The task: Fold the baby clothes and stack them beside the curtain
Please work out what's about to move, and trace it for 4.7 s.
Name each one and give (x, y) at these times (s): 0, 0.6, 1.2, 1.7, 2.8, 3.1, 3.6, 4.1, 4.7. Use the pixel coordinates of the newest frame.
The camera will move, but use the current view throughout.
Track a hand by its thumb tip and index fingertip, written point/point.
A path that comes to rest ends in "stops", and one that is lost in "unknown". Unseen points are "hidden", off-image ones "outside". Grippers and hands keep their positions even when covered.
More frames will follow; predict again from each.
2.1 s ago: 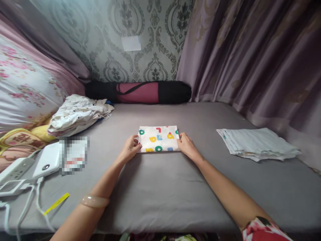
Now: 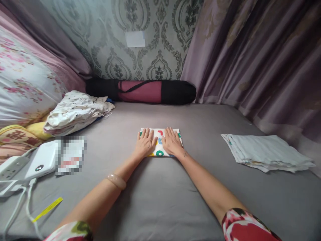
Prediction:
left hand: (156, 138)/(153, 131) (151, 139)/(147, 131) (138, 135)/(139, 131) (138, 135)/(140, 132) (151, 147)/(149, 136) (151, 147)/(149, 136) (150, 133)/(147, 135) (149, 131)/(149, 129) (149, 128)/(150, 125)
right hand: (163, 137)/(165, 129) (171, 138)/(173, 130) (154, 139)/(158, 131) (142, 140)/(144, 131) (158, 138)/(159, 131) (164, 137)/(168, 130) (167, 131)/(168, 131) (169, 131)/(168, 130) (174, 133)/(172, 129)

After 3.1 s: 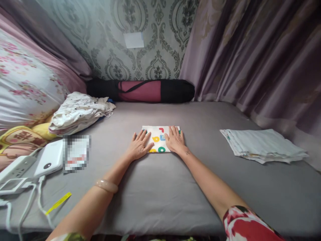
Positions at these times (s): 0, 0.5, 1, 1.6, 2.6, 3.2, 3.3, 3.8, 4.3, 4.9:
left hand: (153, 144)/(150, 133) (151, 131)/(148, 133) (150, 129)/(149, 127) (150, 126)/(151, 123) (149, 151)/(154, 151) (162, 134)/(163, 127) (162, 134)/(162, 127) (161, 132)/(162, 128) (160, 132)/(159, 127) (156, 133)/(153, 128)
right hand: (165, 134)/(168, 127) (167, 129)/(169, 129) (170, 129)/(169, 128) (174, 129)/(172, 126) (185, 150)/(176, 150) (163, 134)/(162, 126) (164, 134)/(162, 127) (163, 133)/(162, 126) (165, 132)/(165, 125) (173, 132)/(174, 126)

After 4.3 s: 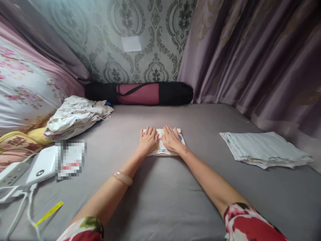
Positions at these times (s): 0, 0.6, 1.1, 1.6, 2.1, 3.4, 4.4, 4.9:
white cloth with colorful letters: (161, 142) (163, 141) (161, 141) (163, 141) (163, 142) (162, 142) (166, 135) (195, 120)
left hand: (158, 135)/(157, 130) (154, 137)/(151, 131) (143, 131)/(145, 128) (134, 129)/(140, 126) (138, 130)/(142, 127) (144, 140)/(142, 143) unknown
right hand: (163, 135)/(163, 128) (171, 135)/(172, 128) (167, 135)/(168, 128) (151, 137)/(153, 130) (143, 138)/(145, 131) (182, 139)/(186, 145) (179, 141)/(183, 146) (192, 132)/(187, 136)

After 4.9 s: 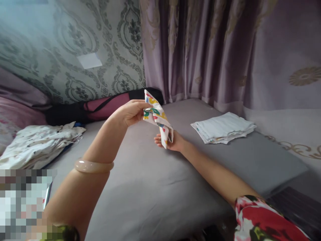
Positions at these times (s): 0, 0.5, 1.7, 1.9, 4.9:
white cloth with colorful letters: (159, 118) (197, 126) (221, 125) (221, 125) hidden
left hand: (153, 108)/(156, 106) (180, 121)/(181, 115) (214, 131)/(212, 126) (214, 132)/(212, 128) (48, 149)/(56, 145)
right hand: (163, 130)/(159, 135) (212, 128)/(210, 125) (242, 122)/(238, 115) (239, 119)/(237, 115) (149, 150)/(148, 143)

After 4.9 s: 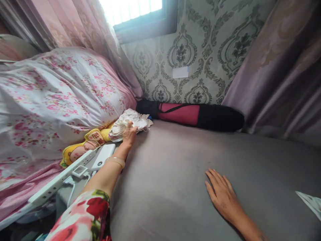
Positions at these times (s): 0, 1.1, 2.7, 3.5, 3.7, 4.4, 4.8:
white baby shirt with hippo print: (129, 124) (152, 121) (207, 197) (195, 194) (195, 195) (197, 188) (211, 156)
left hand: (135, 131)/(138, 130) (151, 103)/(154, 98) (191, 159)/(187, 158) (188, 160)/(189, 158) (189, 160)/(189, 159) (187, 149)/(185, 150) (190, 129)/(187, 129)
right hand: (207, 184)/(206, 173) (207, 184)/(205, 173) (244, 189)/(237, 185) (217, 174)/(215, 174) (216, 172)/(215, 174) (226, 162)/(225, 168) (255, 156)/(245, 154)

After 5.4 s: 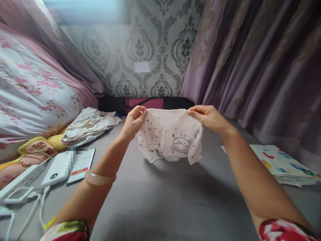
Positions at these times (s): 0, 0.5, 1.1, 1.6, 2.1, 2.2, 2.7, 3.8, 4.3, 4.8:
white baby shirt with hippo print: (167, 135) (165, 133) (166, 145) (166, 131) (167, 186) (167, 181) (165, 163) (164, 150) stops
left hand: (149, 112)/(148, 114) (148, 109)/(148, 109) (150, 113)/(149, 115) (146, 113)/(147, 113) (150, 138)/(147, 144) (152, 142)/(149, 147) (153, 136)/(152, 139) (173, 131)/(170, 133) (171, 132)/(169, 133) (170, 133)/(171, 131)
right hand: (187, 113)/(185, 115) (188, 112)/(189, 115) (189, 119)/(186, 120) (190, 117)/(189, 118) (191, 140)/(188, 141) (184, 144)/(184, 147) (178, 139)/(179, 141) (179, 134)/(182, 135) (197, 140)/(199, 141) (202, 139)/(202, 140)

